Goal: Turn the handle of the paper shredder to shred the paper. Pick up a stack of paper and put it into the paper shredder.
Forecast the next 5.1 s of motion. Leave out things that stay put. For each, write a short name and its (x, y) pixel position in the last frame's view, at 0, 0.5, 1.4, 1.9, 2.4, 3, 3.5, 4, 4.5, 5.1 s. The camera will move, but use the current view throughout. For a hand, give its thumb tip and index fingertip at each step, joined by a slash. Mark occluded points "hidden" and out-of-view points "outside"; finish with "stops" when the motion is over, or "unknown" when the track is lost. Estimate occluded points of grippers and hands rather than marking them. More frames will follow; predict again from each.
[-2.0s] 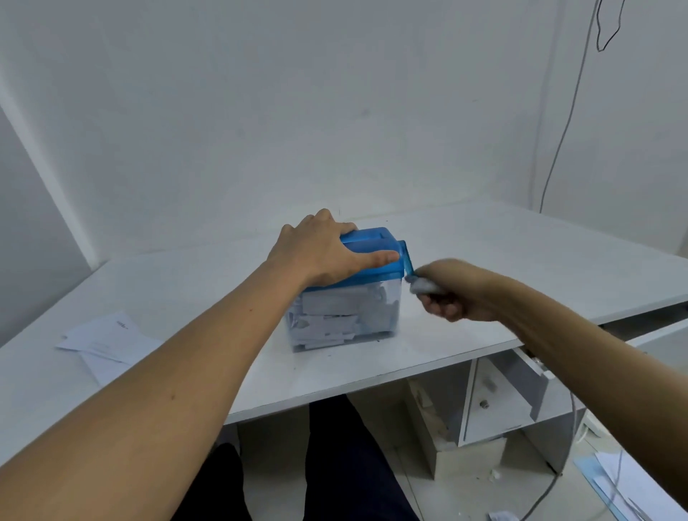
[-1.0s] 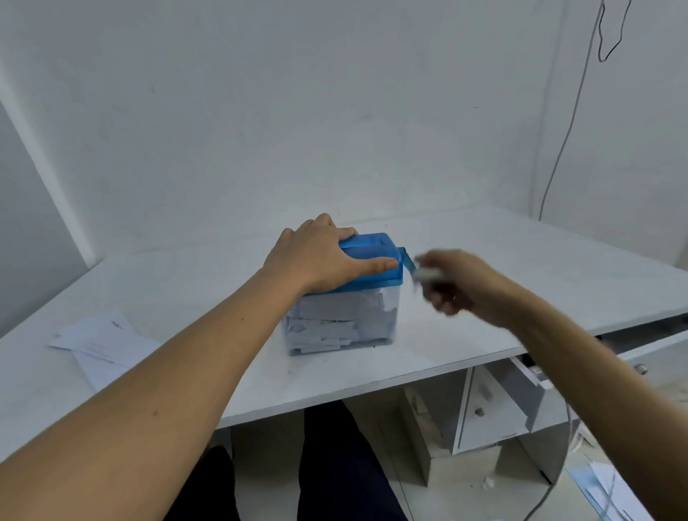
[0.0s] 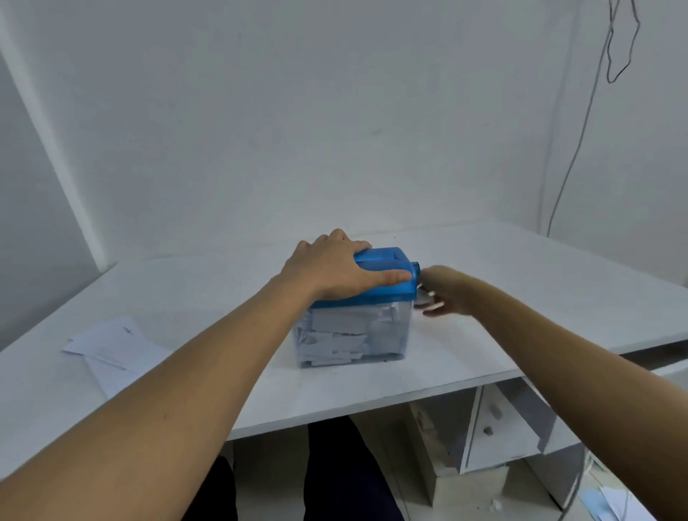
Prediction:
stack of white paper strips with printed diagrams: (102, 336) (102, 336) (102, 336) (76, 360) (77, 336) (119, 260) (357, 195) (373, 233) (369, 225) (371, 240)
left hand: (407, 273)/(370, 250) (392, 249)/(364, 236) (123, 338)/(124, 317) (114, 369)/(96, 346) (109, 363)/(96, 344) (147, 246)/(151, 251) (369, 242)/(345, 214) (404, 263)/(377, 260) (400, 258)/(377, 243) (370, 253)/(371, 239)
right hand: (409, 282)/(408, 293) (372, 213)/(372, 218) (155, 329)/(163, 325) (140, 368)/(161, 336) (165, 326)/(171, 335) (184, 247)/(172, 257) (365, 174)/(360, 177) (384, 230)/(377, 226) (382, 239)/(372, 241) (433, 244)/(411, 234)

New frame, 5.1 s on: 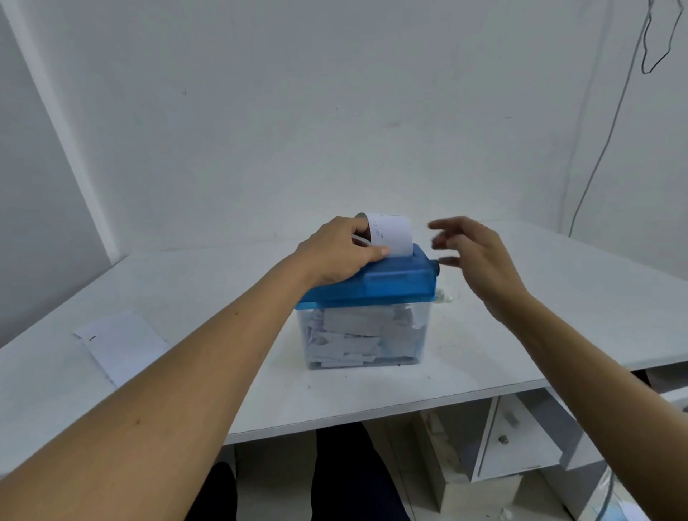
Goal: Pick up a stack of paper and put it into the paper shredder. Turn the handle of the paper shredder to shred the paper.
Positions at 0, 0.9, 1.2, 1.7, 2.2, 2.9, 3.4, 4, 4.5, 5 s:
blue shredder crank handle with white grip: (440, 292) (435, 302) (444, 278) (429, 252) (435, 284) (444, 242) (442, 284) (457, 257) (442, 274) (458, 281)
stack of white paper strips with printed diagrams: (389, 235) (397, 247) (400, 250) (400, 247) (408, 246) (417, 238) (414, 232) stops
left hand: (386, 250)/(387, 235) (432, 271)/(392, 263) (434, 277)/(390, 266) (426, 276)/(384, 268) (435, 273)/(385, 267) (437, 279)/(399, 257) (437, 277)/(380, 242) (438, 280)/(403, 244) (436, 275)/(405, 243) (437, 274)/(397, 244)
right hand: (453, 242)/(430, 230) (423, 314)/(432, 306) (433, 303)/(462, 303) (411, 230)/(425, 240) (428, 300)/(424, 311) (430, 200)/(440, 228) (438, 295)/(434, 308) (444, 215)/(459, 251) (433, 279)/(435, 286) (460, 263)/(464, 298)

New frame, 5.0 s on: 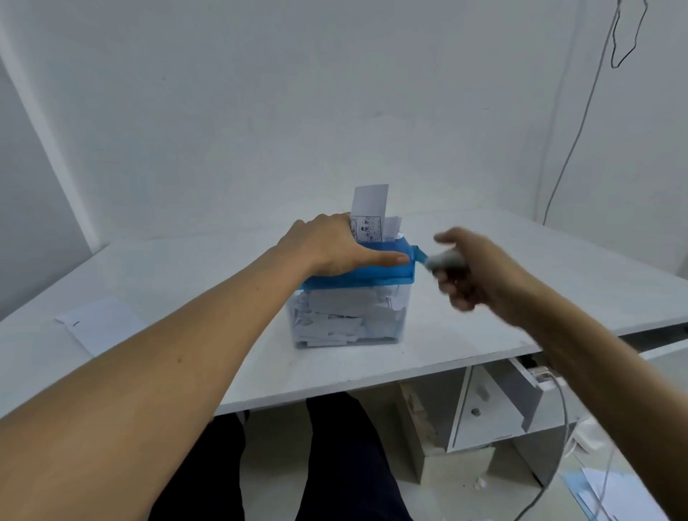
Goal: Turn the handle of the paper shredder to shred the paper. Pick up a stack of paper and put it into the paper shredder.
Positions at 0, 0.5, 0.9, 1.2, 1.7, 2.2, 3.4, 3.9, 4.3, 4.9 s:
blue shredder crank handle with white grip: (427, 261) (408, 238) (415, 277) (425, 267) (424, 258) (433, 249) (420, 234) stops
left hand: (408, 256)/(374, 230) (405, 260)/(361, 240) (405, 258)/(354, 236) (410, 257)/(359, 238) (411, 255)/(366, 240) (411, 256)/(366, 241) (364, 209)/(351, 206) (167, 232)/(154, 251) (77, 347)/(74, 335) (84, 353)/(99, 332)
right hand: (429, 245)/(433, 277) (394, 220)/(403, 234) (410, 287)/(412, 302) (428, 260)/(440, 280) (411, 277)/(403, 280) (433, 234)/(449, 269) (356, 196)/(356, 200) (194, 236)/(199, 238) (113, 341)/(155, 312) (119, 347)/(143, 319)

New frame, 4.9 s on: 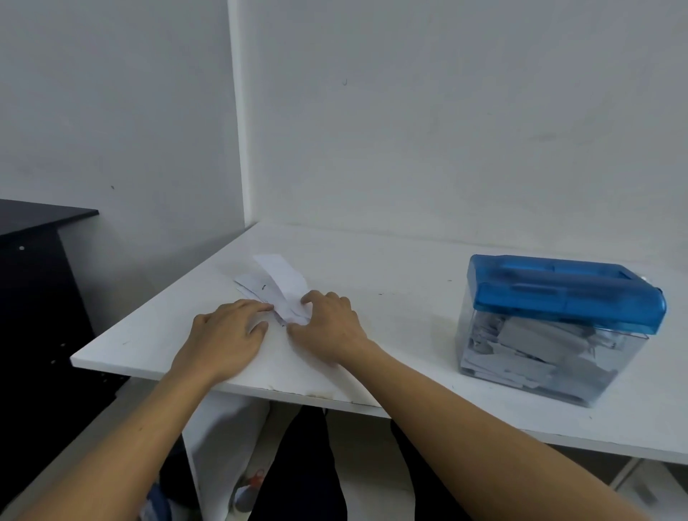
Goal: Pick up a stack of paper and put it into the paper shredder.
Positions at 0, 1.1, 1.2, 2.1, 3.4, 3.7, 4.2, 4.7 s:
stack of white paper strips with text and dark corner marks: (284, 288) (286, 299) (286, 299) (291, 302) (318, 278) (358, 242) (462, 193) (525, 171)
left hand: (261, 316)/(270, 300) (264, 317)/(283, 307) (263, 317)/(284, 306) (266, 320)/(287, 322) (268, 303)/(282, 305) (345, 208)/(366, 236) (429, 165)/(436, 176) (474, 156)/(496, 172)
right hand: (289, 319)/(305, 299) (326, 309)/(330, 315) (329, 309)/(332, 313) (295, 329)/(324, 316) (335, 277)/(334, 279) (358, 216)/(365, 224) (473, 189)/(485, 201) (550, 172)/(551, 178)

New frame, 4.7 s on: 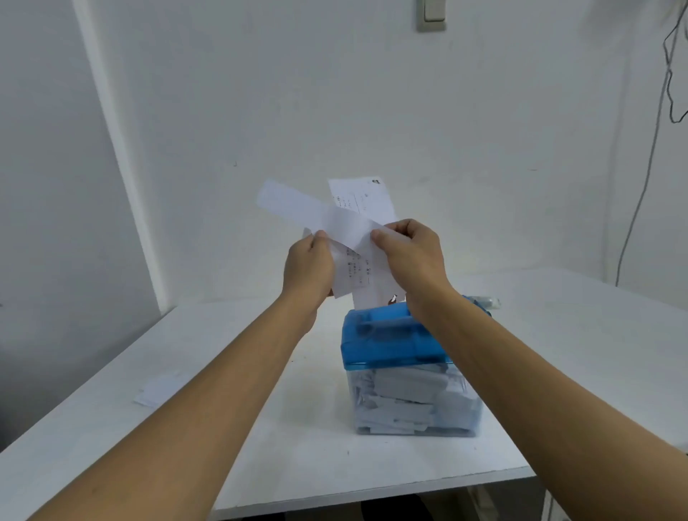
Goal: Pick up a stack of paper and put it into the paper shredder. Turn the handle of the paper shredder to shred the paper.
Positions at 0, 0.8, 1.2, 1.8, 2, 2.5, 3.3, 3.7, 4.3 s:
stack of white paper strips with text and dark corner marks: (353, 236) (351, 236) (371, 249) (386, 243) (391, 262) (391, 294) (396, 297) stops
left hand: (316, 228)/(337, 238) (322, 235)/(341, 229) (357, 235)/(361, 234) (379, 245)/(379, 231) (376, 260)/(376, 243) (372, 304)/(375, 302) (366, 303)/(369, 317) (382, 297)/(377, 315) (373, 292)/(376, 309)
right hand: (381, 231)/(383, 235) (373, 241)/(371, 249) (387, 254)/(389, 262) (401, 243)/(396, 244) (397, 269)/(397, 268) (393, 299)/(399, 296) (395, 307)/(409, 310) (394, 307)/(413, 312) (403, 296)/(406, 300)

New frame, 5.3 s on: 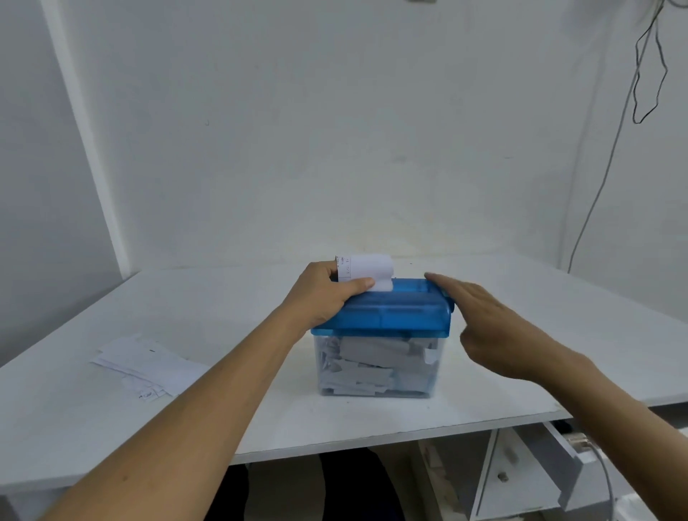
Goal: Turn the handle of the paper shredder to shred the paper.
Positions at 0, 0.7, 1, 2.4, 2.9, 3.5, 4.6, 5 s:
paper shredder with blue lid and clear bin: (381, 338) (380, 338) (381, 339) (385, 341) (327, 341) (286, 341) (291, 342) (291, 345)
blue shredder crank handle with white grip: (450, 301) (450, 340) (459, 312) (464, 298) (393, 280) (353, 286) (366, 295) (371, 303)
stack of white paper strips with text and dark corner marks: (365, 271) (376, 281) (379, 280) (247, 280) stops
left hand: (371, 276)/(362, 266) (403, 302)/(372, 281) (398, 302)/(372, 288) (414, 310)/(372, 280) (346, 315)/(316, 273) (301, 306)/(289, 278) (306, 310)/(293, 285) (311, 310)/(299, 285)
right hand: (465, 332)/(426, 276) (438, 367)/(450, 367) (448, 344)/(487, 347) (454, 257)/(481, 297) (377, 224)/(384, 257) (347, 259)/(353, 274) (346, 259)/(376, 297) (349, 280)/(354, 312)

